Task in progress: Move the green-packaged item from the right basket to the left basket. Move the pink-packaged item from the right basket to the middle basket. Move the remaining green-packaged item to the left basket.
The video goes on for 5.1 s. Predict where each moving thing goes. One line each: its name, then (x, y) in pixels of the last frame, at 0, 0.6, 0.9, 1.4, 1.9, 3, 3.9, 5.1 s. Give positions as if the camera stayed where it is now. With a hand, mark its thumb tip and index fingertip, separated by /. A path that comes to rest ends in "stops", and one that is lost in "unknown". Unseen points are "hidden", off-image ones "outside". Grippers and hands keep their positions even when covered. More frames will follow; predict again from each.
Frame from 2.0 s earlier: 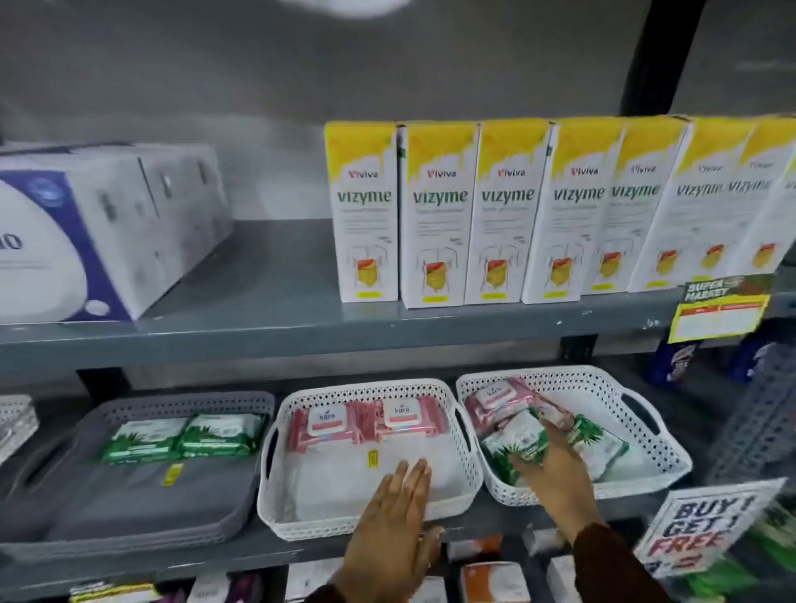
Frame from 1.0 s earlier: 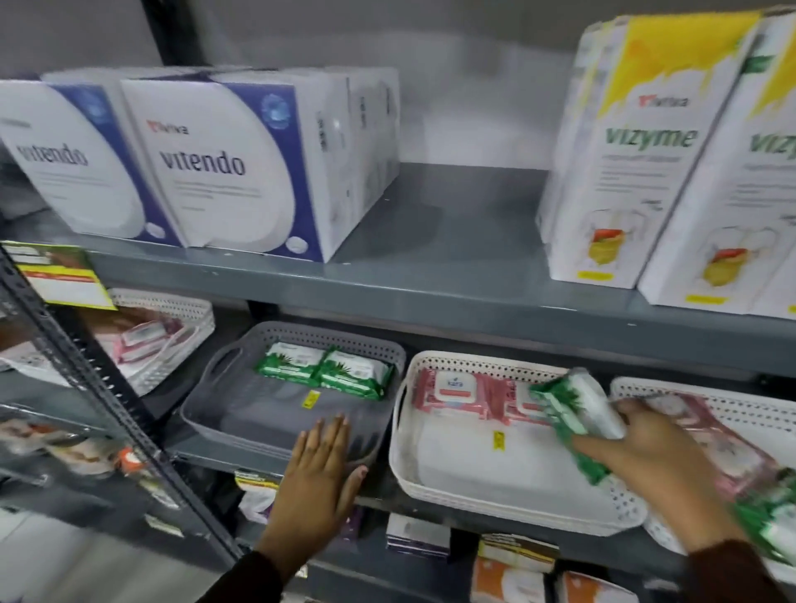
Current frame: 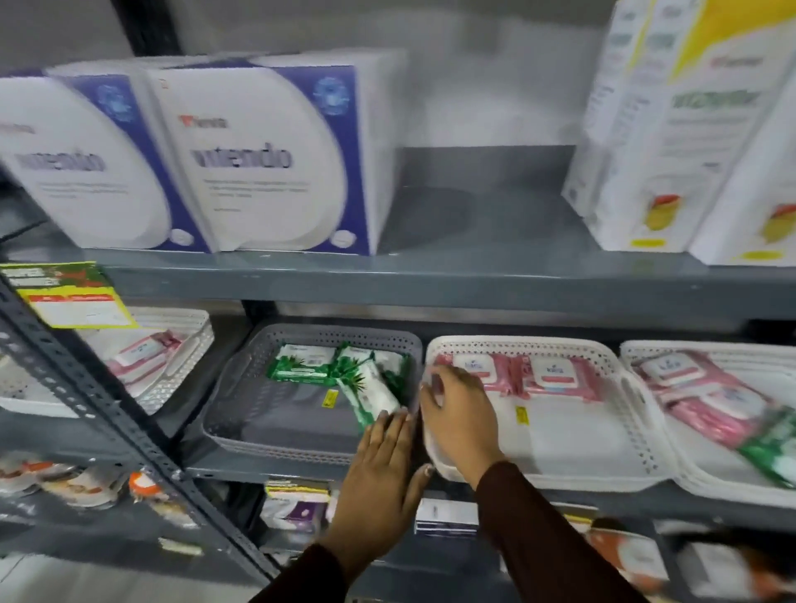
pink Kara wipes pack: (726, 412) (704, 405) (707, 408) (621, 388) (568, 407) (584, 411) stops
pink Kara wipes pack: (674, 372) (674, 372) (674, 372) (674, 372) (674, 372) (679, 359) (486, 405) (486, 405)
green wet wipes pack: (776, 450) (776, 450) (776, 450) (776, 450) (776, 450) (776, 450) (776, 450) (749, 377)
left hand: (429, 464)/(411, 415) (657, 496)/(626, 442) (629, 492)/(600, 442) (582, 479)/(554, 433) (583, 482)/(552, 438) (503, 471)/(487, 427) (560, 482)/(531, 432) (467, 453)/(450, 405)
right hand: (424, 386)/(429, 372) (693, 421)/(757, 397) (715, 426)/(766, 417) (637, 430)/(662, 371) (611, 389)/(611, 380) (672, 382)/(701, 354) (632, 396)/(628, 380) (741, 395)/(747, 401)

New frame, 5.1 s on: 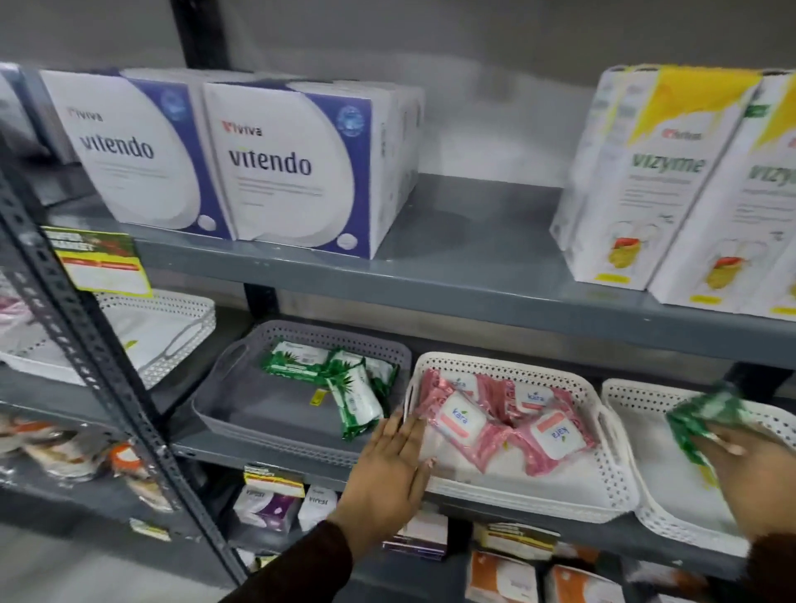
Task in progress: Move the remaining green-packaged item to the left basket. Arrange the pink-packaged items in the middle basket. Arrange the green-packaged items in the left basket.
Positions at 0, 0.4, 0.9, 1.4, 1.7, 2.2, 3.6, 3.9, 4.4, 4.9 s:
green wet wipes pack: (354, 395) (354, 395) (354, 395) (354, 395) (354, 395) (354, 395) (354, 395) (354, 395) (350, 406) (339, 404)
pink Kara wipes pack: (553, 435) (553, 435) (553, 435) (553, 435) (553, 435) (541, 439) (533, 440) (541, 440) (532, 440) (532, 440)
pink Kara wipes pack: (459, 419) (459, 419) (459, 419) (461, 424) (461, 442) (452, 424) (455, 430) stops
green wet wipes pack: (709, 423) (333, 394) (276, 394) (277, 395) (277, 395) (277, 395) (277, 395) (277, 395) (277, 395) (267, 392)
left hand: (431, 458)/(421, 412) (288, 437)/(279, 409) (272, 431)/(270, 426) (446, 420)/(459, 389) (440, 447)/(442, 422) (489, 430)/(497, 426) (530, 432)/(530, 432) (393, 382)/(414, 381) (339, 395)/(339, 391) (314, 409)/(337, 390)
right hand: (695, 436)/(702, 443) (354, 413)/(335, 408) (324, 395)/(285, 382) (454, 449)/(458, 416) (466, 465)/(456, 429) (561, 425)/(551, 401) (549, 476)/(552, 424) (516, 436)/(514, 405) (352, 427)/(342, 420) (354, 427)/(339, 382)

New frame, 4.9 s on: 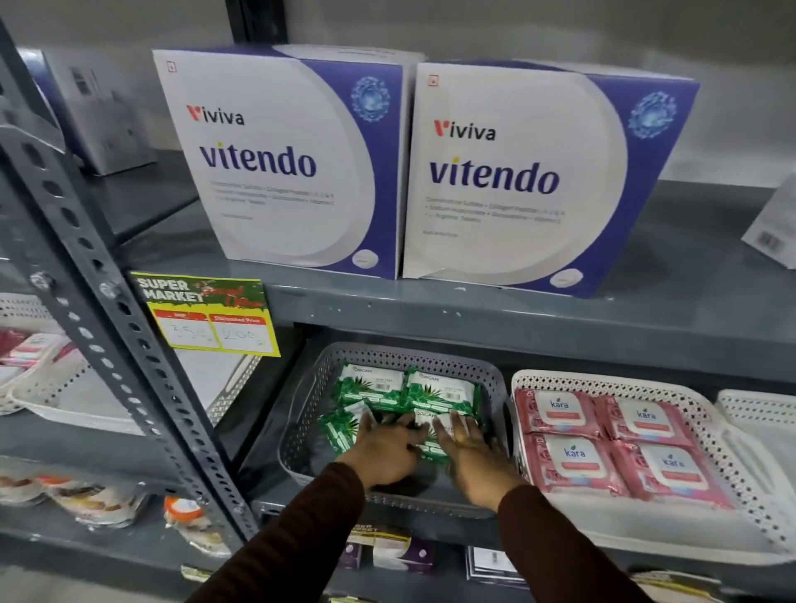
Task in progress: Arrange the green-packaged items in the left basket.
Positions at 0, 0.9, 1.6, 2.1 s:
green wet wipes pack: (351, 429) (360, 443) (368, 428) (355, 425)
left hand: (414, 448)/(432, 422) (369, 420)/(332, 396) (383, 391)/(376, 359) (451, 379)/(438, 359)
right hand: (461, 466)/(435, 414) (436, 453)/(419, 416) (421, 404)/(429, 372) (484, 380)/(475, 370)

